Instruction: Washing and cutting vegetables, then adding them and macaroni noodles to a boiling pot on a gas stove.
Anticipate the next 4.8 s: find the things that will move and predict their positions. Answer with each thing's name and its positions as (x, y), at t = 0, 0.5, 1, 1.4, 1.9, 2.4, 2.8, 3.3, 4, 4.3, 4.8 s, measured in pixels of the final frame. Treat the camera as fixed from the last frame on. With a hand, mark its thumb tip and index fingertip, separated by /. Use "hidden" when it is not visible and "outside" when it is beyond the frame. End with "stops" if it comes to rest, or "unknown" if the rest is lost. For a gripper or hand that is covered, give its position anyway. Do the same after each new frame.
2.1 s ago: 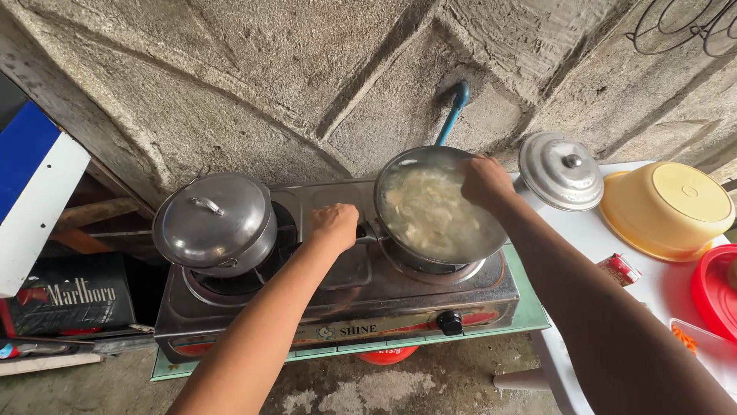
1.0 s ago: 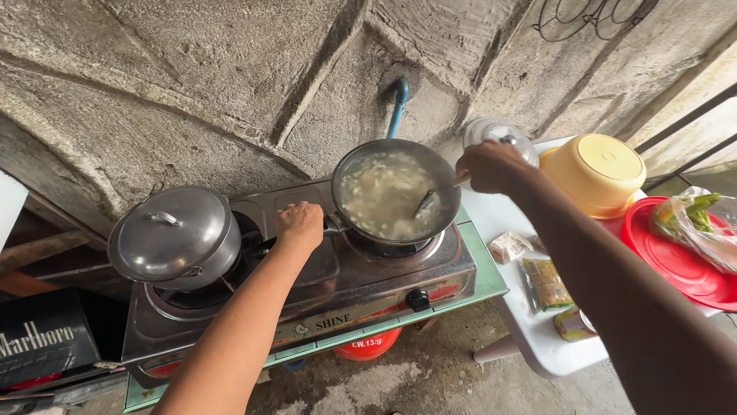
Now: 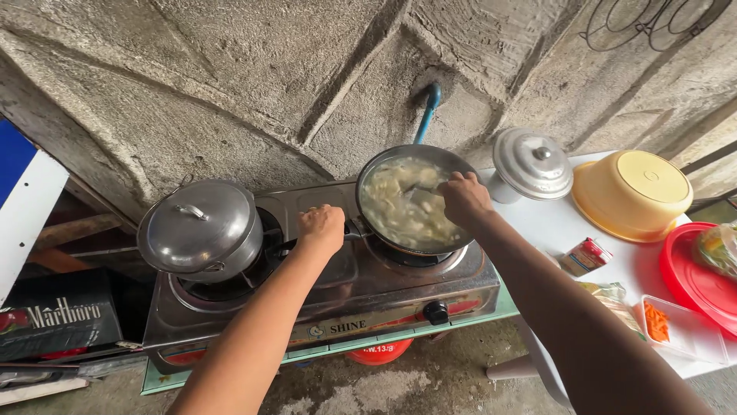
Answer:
black spatula with a pale handle: (435, 190) (469, 184) (445, 224) (435, 220) (436, 208) (487, 185) (449, 210) (421, 205) (463, 211) (464, 206) (460, 179)
right hand: (452, 202)/(434, 192) (487, 198)/(487, 192) (444, 224)/(457, 234) (468, 221)/(454, 222) (467, 210)/(457, 208) (498, 194)/(490, 187) (453, 207)/(447, 207) (448, 208)/(436, 206) (483, 195)/(488, 200) (485, 202)/(482, 198) (472, 187)/(471, 180)

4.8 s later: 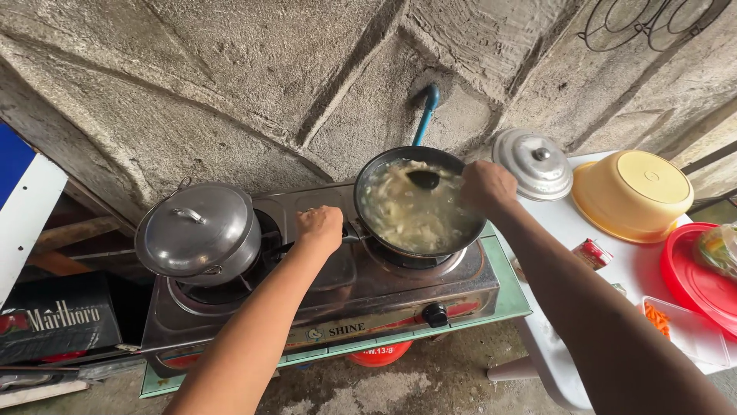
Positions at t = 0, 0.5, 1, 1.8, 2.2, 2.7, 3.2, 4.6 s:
black spatula with a pale handle: (454, 181) (436, 163) (413, 198) (472, 223) (466, 214) (475, 192) (482, 196) (693, 347)
left hand: (327, 231)/(330, 229) (327, 230)/(330, 230) (328, 231)/(332, 230) (367, 229)/(358, 227) (378, 222)/(374, 224) (411, 221)/(405, 223) (458, 224)/(452, 224) (677, 321)/(663, 319)
right hand: (465, 189)/(465, 182) (455, 177)/(442, 166) (445, 202)/(423, 194) (497, 230)/(479, 223) (480, 226)/(478, 222) (511, 205)/(494, 195) (525, 224)/(509, 210) (722, 372)/(721, 374)

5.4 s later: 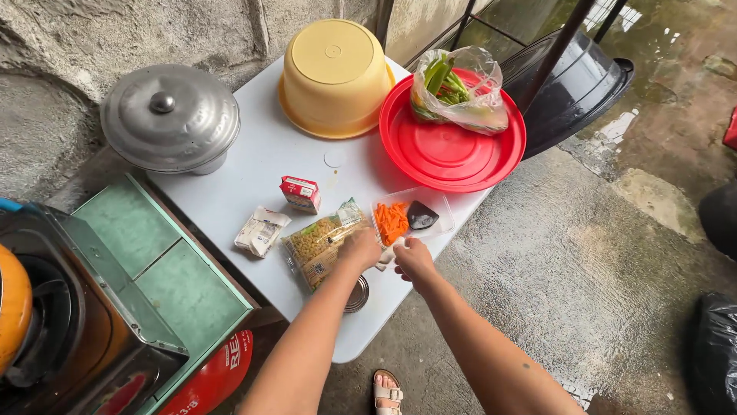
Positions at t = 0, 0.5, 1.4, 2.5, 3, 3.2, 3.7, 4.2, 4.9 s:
green and clear plastic macaroni bag: (329, 244) (341, 240) (340, 243) (293, 222) (110, 169) outside outside outside outside
left hand: (373, 241)/(373, 238) (359, 227)/(342, 198) (350, 219)/(348, 211) (283, 207)/(276, 200) (74, 140)/(67, 120) outside outside outside outside
right hand: (396, 247)/(399, 244) (388, 237)/(385, 232) (384, 245)/(387, 247) (342, 239)/(357, 201) (242, 194)/(196, 196) (168, 196)/(126, 186) outside outside outside

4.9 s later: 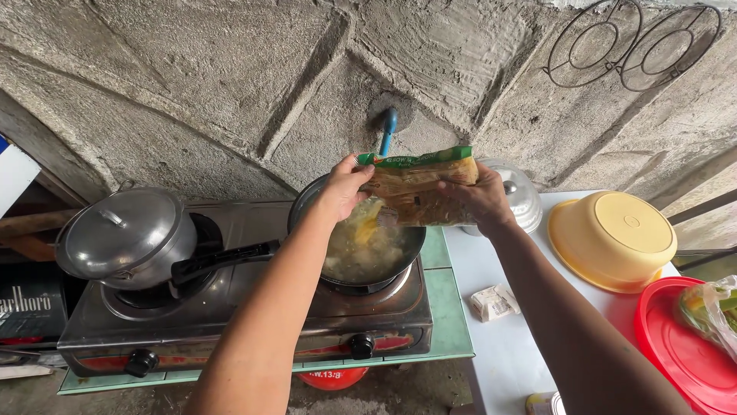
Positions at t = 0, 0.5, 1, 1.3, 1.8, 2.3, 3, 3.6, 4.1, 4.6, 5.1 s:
green and clear plastic macaroni bag: (419, 188) (413, 184) (400, 173) (391, 167) (389, 158) (390, 149) (391, 157) (405, 158) (413, 161) (513, 216) (538, 341)
left hand: (373, 168)/(372, 159) (367, 169)/(366, 158) (348, 166)/(351, 160) (338, 170)/(339, 164) (335, 166)/(338, 168) (333, 154)/(335, 156) (343, 164)/(331, 168) (358, 168)/(353, 161) (365, 167)/(364, 155) (472, 228)/(471, 221) (513, 331)/(508, 324)
right hand: (442, 186)/(445, 170) (428, 176)/(427, 162) (411, 156)/(425, 148) (396, 150)/(420, 141) (399, 131)/(403, 126) (421, 129)/(421, 126) (422, 131)/(423, 127) (450, 136)/(450, 134) (464, 144)/(468, 129) (577, 234)/(596, 221) (619, 377)/(616, 372)

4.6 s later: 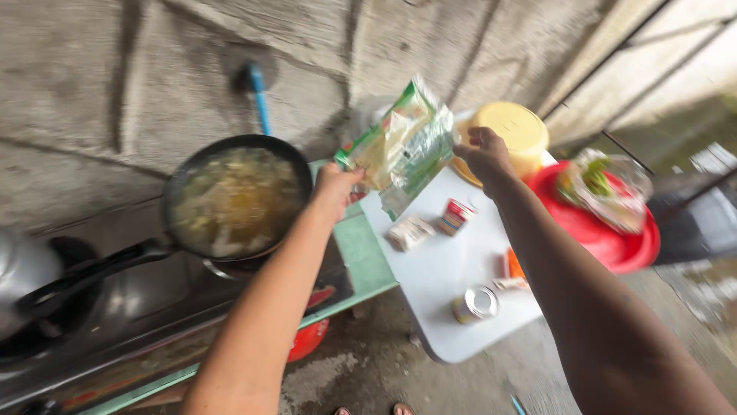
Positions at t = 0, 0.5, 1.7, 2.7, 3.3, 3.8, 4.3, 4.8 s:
black spatula with a pale handle: (521, 282) (521, 282) (532, 271) (465, 183) (275, 219) (288, 193) (305, 214) (285, 180)
green and clear plastic macaroni bag: (400, 148) (465, 253) (450, 263) (444, 278) stops
left hand: (363, 169)/(362, 164) (436, 252)/(432, 248) (457, 258)/(449, 251) (428, 228)/(427, 238) (301, 255)/(306, 264) (307, 277)/(310, 285) (366, 281)/(367, 287) (427, 285)/(416, 272)
right hand: (453, 148)/(469, 131) (526, 260)/(524, 257) (514, 274)/(521, 275) (471, 214)/(478, 196) (309, 219)/(290, 206) (311, 200)/(308, 191) (309, 215)/(317, 211) (330, 184)/(309, 173)

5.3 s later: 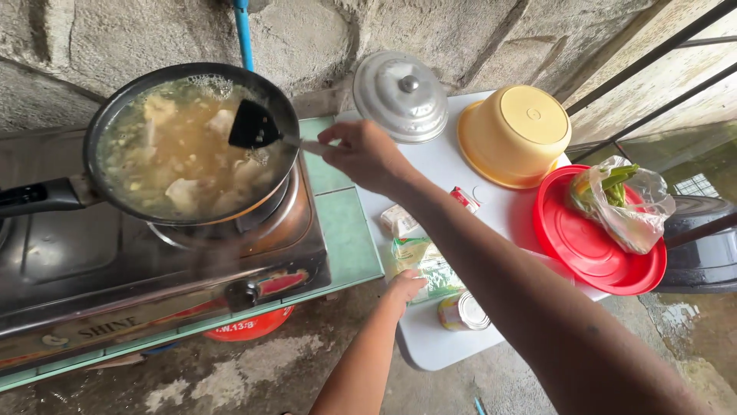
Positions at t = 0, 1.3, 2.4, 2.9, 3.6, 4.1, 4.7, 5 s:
black spatula with a pale handle: (293, 141) (246, 142) (236, 190) (258, 174) (259, 125) (258, 106) (184, 134) (184, 159)
green and clear plastic macaroni bag: (428, 270) (392, 292) (301, 343) (280, 343) (259, 326) (240, 315) stops
left hand: (427, 279)/(422, 270) (352, 281)/(366, 265) (229, 311)/(256, 295) (206, 314)/(231, 297) (170, 297)/(197, 280) (153, 291)/(180, 275) (146, 290)/(171, 273) (146, 293)/(172, 275)
right hand: (324, 154)/(322, 140) (277, 162)/(259, 150) (265, 209)/(252, 196) (274, 185)/(274, 175) (268, 140)/(277, 132) (274, 126)/(273, 114) (222, 148)/(204, 132) (231, 169)/(203, 154)

